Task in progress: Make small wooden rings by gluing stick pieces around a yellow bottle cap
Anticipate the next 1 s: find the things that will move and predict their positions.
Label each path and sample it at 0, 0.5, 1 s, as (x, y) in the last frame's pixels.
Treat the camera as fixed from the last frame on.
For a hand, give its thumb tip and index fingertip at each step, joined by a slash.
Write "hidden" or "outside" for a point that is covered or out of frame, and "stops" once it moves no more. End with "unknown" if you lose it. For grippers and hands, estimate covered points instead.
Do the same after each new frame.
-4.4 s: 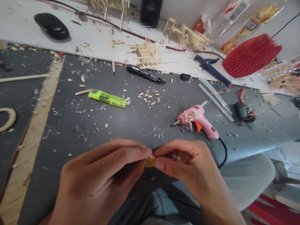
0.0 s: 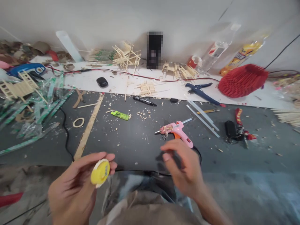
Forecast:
yellow bottle cap: (100, 173) (72, 169) (45, 166)
right hand: (165, 150)/(158, 146) (122, 150)/(137, 162) (176, 68)/(173, 75)

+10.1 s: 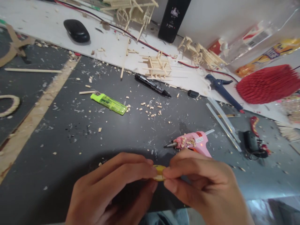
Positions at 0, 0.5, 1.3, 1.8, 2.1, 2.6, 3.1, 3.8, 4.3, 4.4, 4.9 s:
yellow bottle cap: (159, 173) (161, 175) (157, 184) (157, 182) (155, 183) outside hidden (154, 209) hidden (64, 125) (108, 171)
left hand: (146, 176)/(157, 177) (146, 178)/(157, 176) (151, 181)/(157, 184) (146, 175)/(152, 177) (144, 171)/(155, 170) outside/(168, 222) unknown
right hand: (154, 183)/(160, 181) (161, 180)/(168, 182) (162, 177)/(162, 187) (157, 181)/(165, 180) (177, 174)/(178, 183) (200, 206)/(193, 215) unknown

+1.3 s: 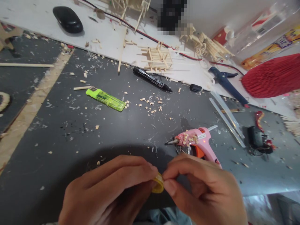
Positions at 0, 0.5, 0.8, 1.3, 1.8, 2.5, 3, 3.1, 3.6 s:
yellow bottle cap: (157, 184) (157, 182) (156, 182) hidden hidden (153, 214) hidden (51, 124) (104, 172)
left hand: (151, 180)/(157, 184) (146, 174)/(152, 176) (144, 169)/(155, 169) outside unknown
right hand: (163, 175)/(163, 187) (158, 180)/(166, 180) (179, 174)/(180, 183) unknown

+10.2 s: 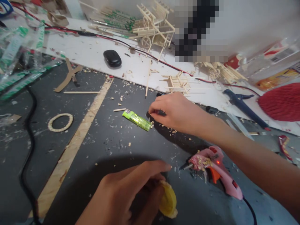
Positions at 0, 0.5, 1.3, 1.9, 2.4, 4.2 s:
yellow bottle cap: (168, 199) (172, 207) (176, 192) (179, 202) (185, 215) hidden
small wooden stick piece: hidden (194, 122) (235, 190) (205, 195) (193, 193) hidden
left hand: (158, 184)/(172, 173) (167, 186)/(178, 179) (166, 176)/(175, 163) (157, 182)/(176, 162) (164, 186)/(188, 184) unknown
right hand: (155, 114)/(152, 118) (189, 124)/(200, 127) (223, 180)/(229, 189) (196, 194)/(210, 204) (183, 213)/(195, 200) (179, 211)/(185, 201)

